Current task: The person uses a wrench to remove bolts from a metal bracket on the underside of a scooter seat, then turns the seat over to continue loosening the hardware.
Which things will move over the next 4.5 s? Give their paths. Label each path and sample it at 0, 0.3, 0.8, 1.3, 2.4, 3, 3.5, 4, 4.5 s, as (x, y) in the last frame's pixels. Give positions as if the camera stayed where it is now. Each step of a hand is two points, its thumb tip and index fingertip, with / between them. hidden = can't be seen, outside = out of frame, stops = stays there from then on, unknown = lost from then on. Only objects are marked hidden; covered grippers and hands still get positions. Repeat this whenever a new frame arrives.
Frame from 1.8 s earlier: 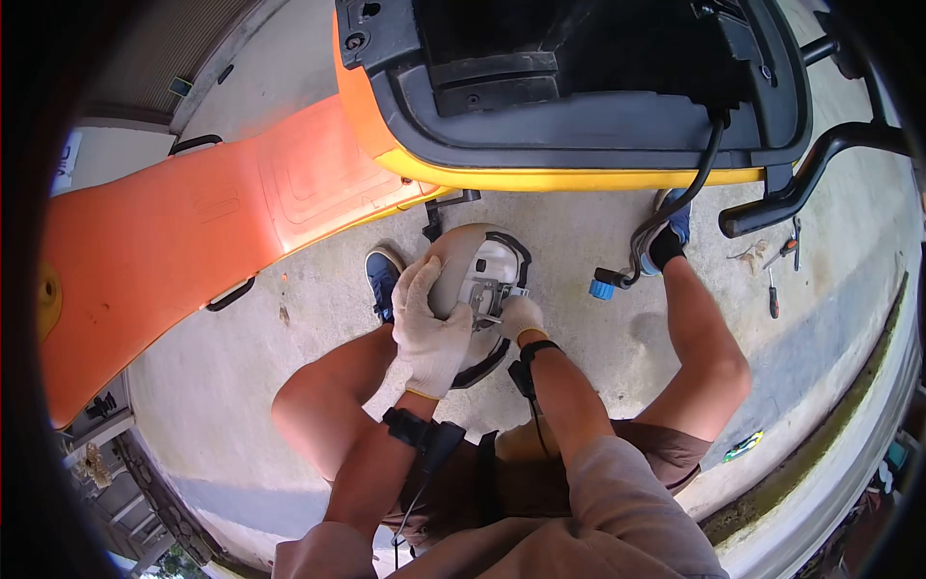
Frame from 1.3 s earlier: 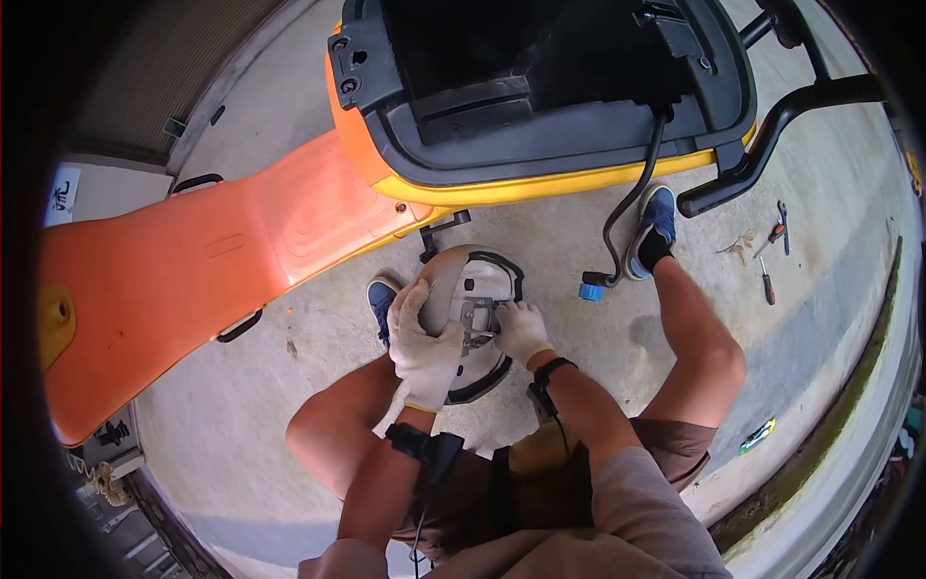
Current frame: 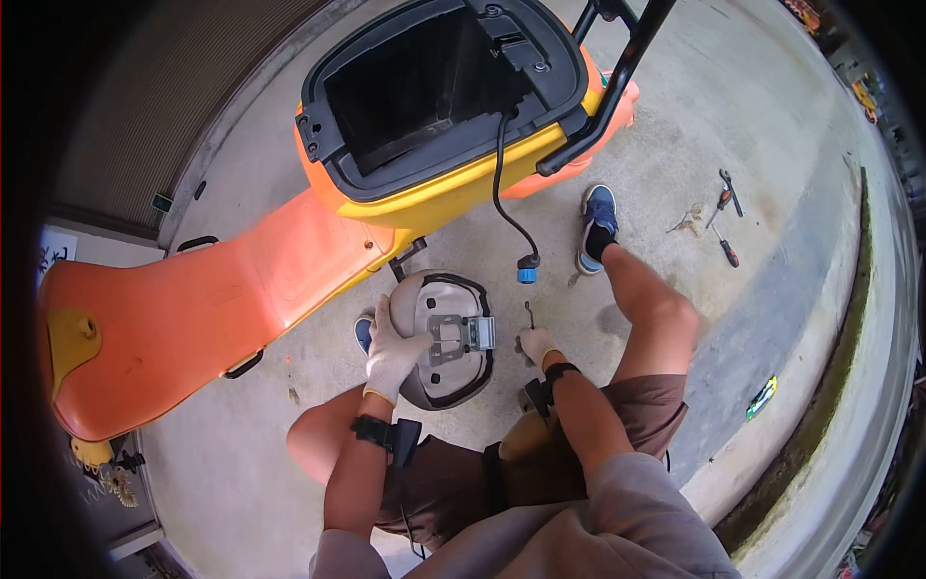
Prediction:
grey scooter seat with metal bracket: (441, 340) (440, 358) (380, 423) (335, 165) (278, 158) (155, 155) (180, 138) (175, 145) (125, 182)
dark offset ring wrench: (531, 321) (569, 325) hidden hidden (579, 144) (374, 102) (408, 112) (465, 125) (390, 162)
left hand: (415, 333)/(373, 295) (413, 362)/(366, 313) (254, 481)/(233, 414) (146, 353)/(173, 269) (233, 249)/(243, 216) (202, 323)/(141, 329) (194, 335)/(121, 356) (184, 345)/(117, 364) (180, 332)/(115, 334)
right hand: (519, 329)/(515, 340) (548, 326)/(537, 329) (550, 322)/(516, 345) (622, 258)/(595, 232) (523, 168)/(550, 133) (292, 175)/(392, 82) (333, 172)/(411, 103) (394, 176)/(455, 107) (411, 156)/(411, 139)

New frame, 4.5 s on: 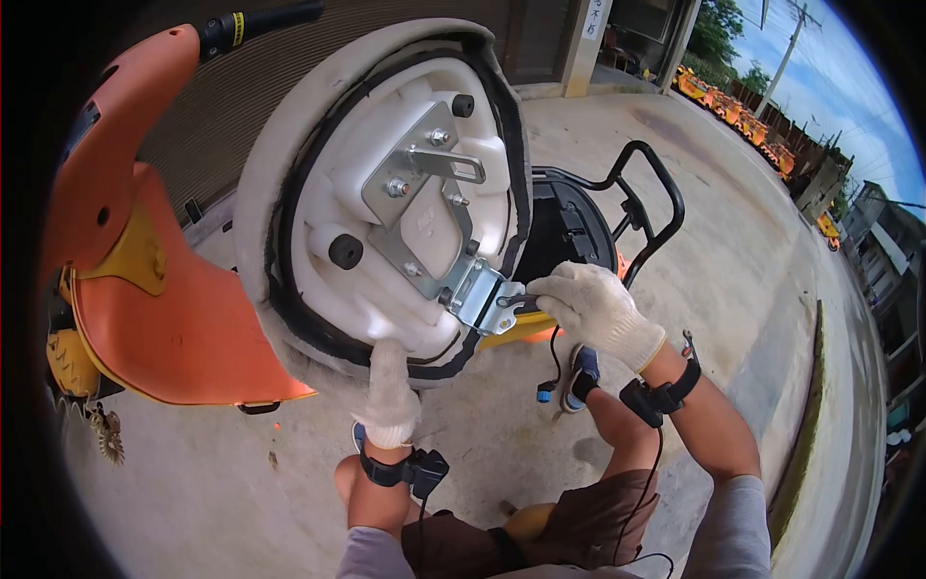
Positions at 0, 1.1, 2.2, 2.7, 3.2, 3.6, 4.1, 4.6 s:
grey scooter seat with metal bracket: (391, 207) (373, 213) (376, 213) (381, 214) (374, 216) (372, 217) (387, 213) (382, 211)
dark offset ring wrench: (527, 297) (493, 255) (511, 254) (481, 299) (469, 291) (478, 275) (491, 289) (486, 290)
left hand: (389, 337)/(264, 300) (369, 340)/(276, 293) (369, 338)/(279, 293) (378, 340)/(280, 296) (375, 340)/(281, 295) (367, 341)/(275, 297) (380, 339)/(281, 301) (375, 334)/(277, 304)
right hand: (545, 298)/(538, 287) (516, 242)/(512, 235) (529, 271)/(525, 256) (516, 292)/(500, 281) (499, 284)/(492, 279) (495, 268)/(503, 251) (515, 274)/(506, 266) (516, 276)/(509, 267)

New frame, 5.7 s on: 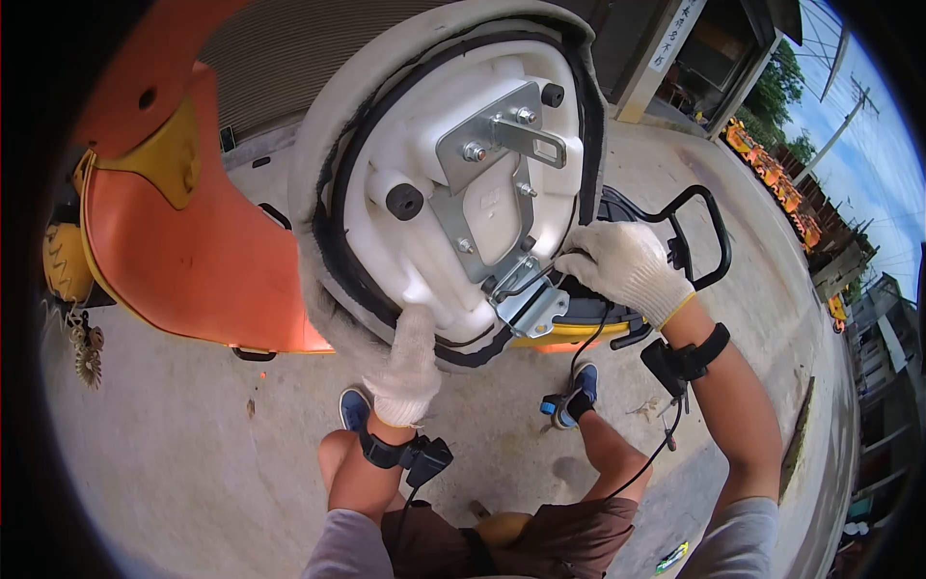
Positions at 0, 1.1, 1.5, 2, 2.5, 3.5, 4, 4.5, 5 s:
grey scooter seat with metal bracket: (449, 185) (467, 179) (447, 183) (456, 187) (458, 177) (460, 178) (460, 177) (453, 192) (448, 192)
dark offset ring wrench: (535, 278) (534, 288) (569, 275) (514, 285) (513, 284) (532, 286) (535, 285) (540, 290) (510, 286)
left hand: (415, 302)/(313, 247) (399, 301)/(314, 256) (420, 305)/(313, 258) (429, 309)/(319, 250) (415, 302)/(319, 257) (418, 311)/(318, 266) (417, 310)/(317, 268) (426, 317)/(316, 253) (425, 317)/(321, 267)
right hand: (569, 266)/(576, 259) (578, 278)/(573, 274) (601, 254)/(595, 245) (535, 280)/(535, 265) (519, 264)/(521, 252) (571, 255)/(569, 263) (571, 249)/(563, 266) (566, 257)/(563, 262) (520, 271)/(524, 265)

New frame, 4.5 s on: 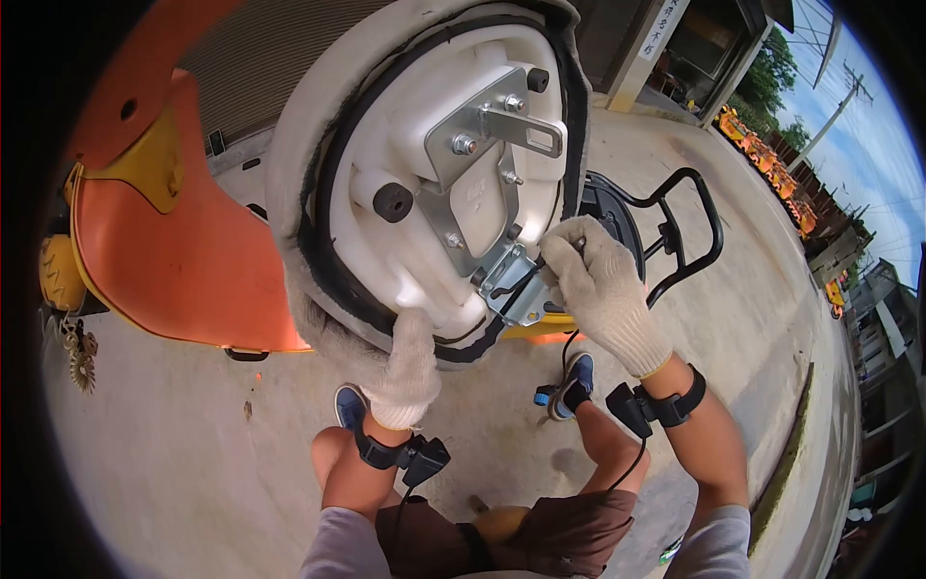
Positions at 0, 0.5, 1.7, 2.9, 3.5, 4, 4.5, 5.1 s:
dark offset ring wrench: (527, 278) (495, 274) (523, 274) (502, 270) (525, 279) (550, 257) (537, 294) (501, 286)
left hand: (408, 308)/(296, 248) (408, 308)/(303, 262) (384, 296)/(297, 264) (408, 308)/(309, 234) (406, 311)/(309, 242) (410, 314)/(319, 233) (413, 318)/(310, 251) (419, 315)/(309, 248)
right hand: (552, 243)/(550, 248) (505, 259)/(509, 253) (561, 245)/(564, 255) (504, 250)/(507, 251) (548, 254)/(548, 261) (581, 220)/(568, 226) (557, 270)/(545, 253) (526, 273)/(511, 260)

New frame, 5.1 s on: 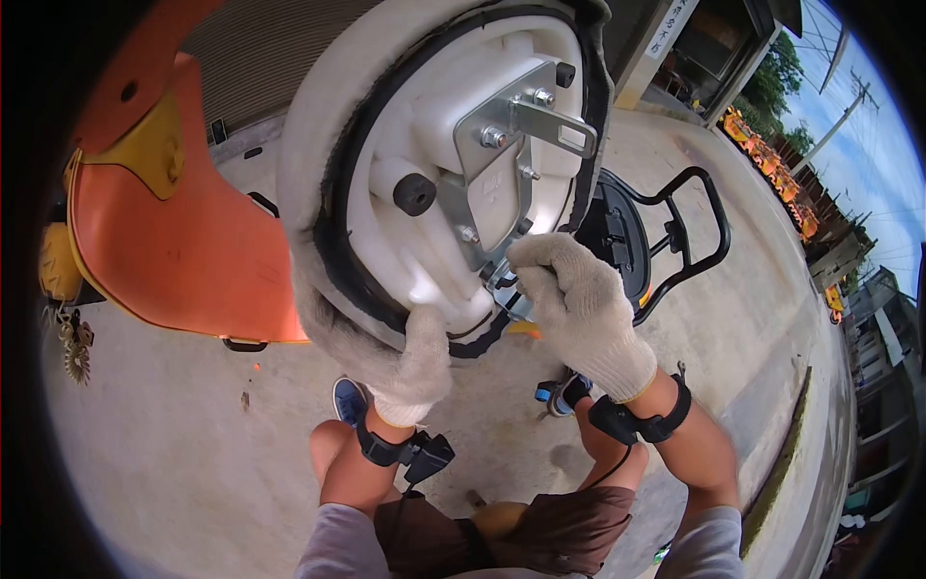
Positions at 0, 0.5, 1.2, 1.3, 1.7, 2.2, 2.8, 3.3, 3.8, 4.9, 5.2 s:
grey scooter seat with metal bracket: (449, 171) (438, 172) (460, 157) (455, 154) (446, 166) (449, 169) (445, 166) (450, 171) (438, 170) (486, 167) (474, 160)
dark offset ring wrench: (511, 279) (537, 255) (561, 257) (563, 270) (542, 263) (514, 299) (529, 270) (539, 267) (523, 262) (526, 267) (560, 274)
left hand: (427, 307)/(314, 235) (412, 311)/(306, 249) (419, 306)/(309, 256) (415, 302)/(300, 261) (399, 307)/(283, 265) (414, 312)/(301, 261) (423, 313)/(316, 252) (423, 311)/(313, 237) (417, 307)/(306, 256) (424, 297)/(320, 242) (414, 295)/(321, 249)
right hand: (536, 266)/(521, 253) (560, 227)/(553, 222) (605, 224)/(582, 218) (612, 222)/(591, 214) (542, 248)/(537, 237) (521, 285)/(524, 283) (526, 272)/(521, 267) (539, 262)/(536, 263) (524, 257)/(521, 257) (563, 233)/(552, 252) (595, 211)/(580, 237)

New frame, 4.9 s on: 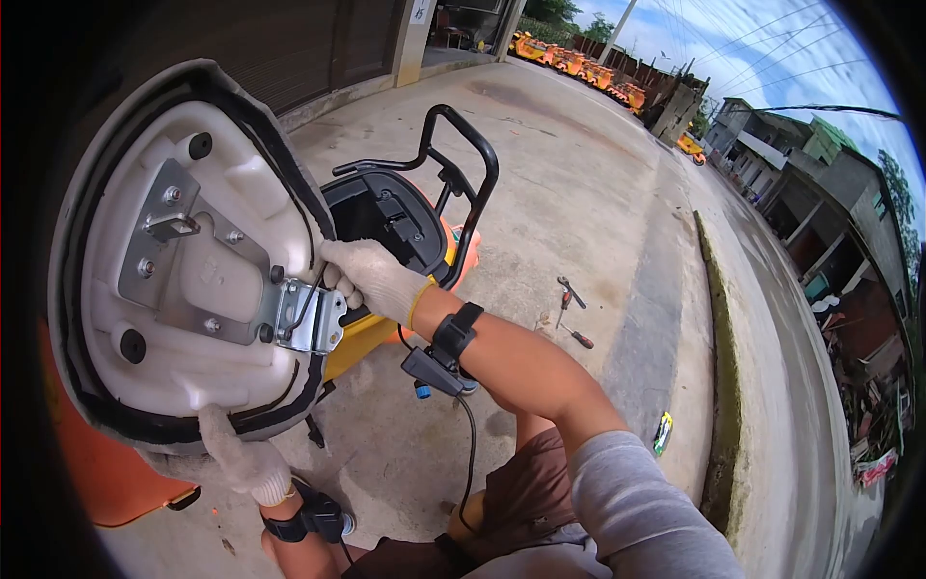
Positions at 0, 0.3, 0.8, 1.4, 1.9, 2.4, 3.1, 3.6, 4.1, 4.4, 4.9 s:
grey scooter seat with metal bracket: (194, 261) (188, 259) (194, 267) (170, 275) (167, 279) (181, 263) (203, 263) (197, 263) (181, 261) (190, 265) (173, 267)
dark offset ring wrench: (307, 303) (317, 297) (285, 323) (265, 332) (308, 293) (309, 304) (292, 350) (279, 306) (310, 309) (306, 310) (308, 282)
left hand: (200, 397)/(134, 396) (199, 398)/(140, 399) (249, 408)/(193, 399) (215, 405)/(137, 401) (205, 402)/(127, 408) (217, 407)/(158, 413) (239, 430)/(211, 412) (239, 440)/(211, 418) (200, 407)/(145, 405) (193, 400)/(135, 409) (200, 412)/(143, 419)
right hand: (321, 253)/(322, 275) (311, 223)/(321, 251) (286, 306)/(292, 295) (267, 328)/(271, 309) (310, 251)/(326, 252) (318, 243)/(326, 261) (298, 342)/(292, 332) (272, 280)/(280, 268) (326, 268)/(351, 295) (325, 263)/(339, 290) (298, 254)/(307, 257)

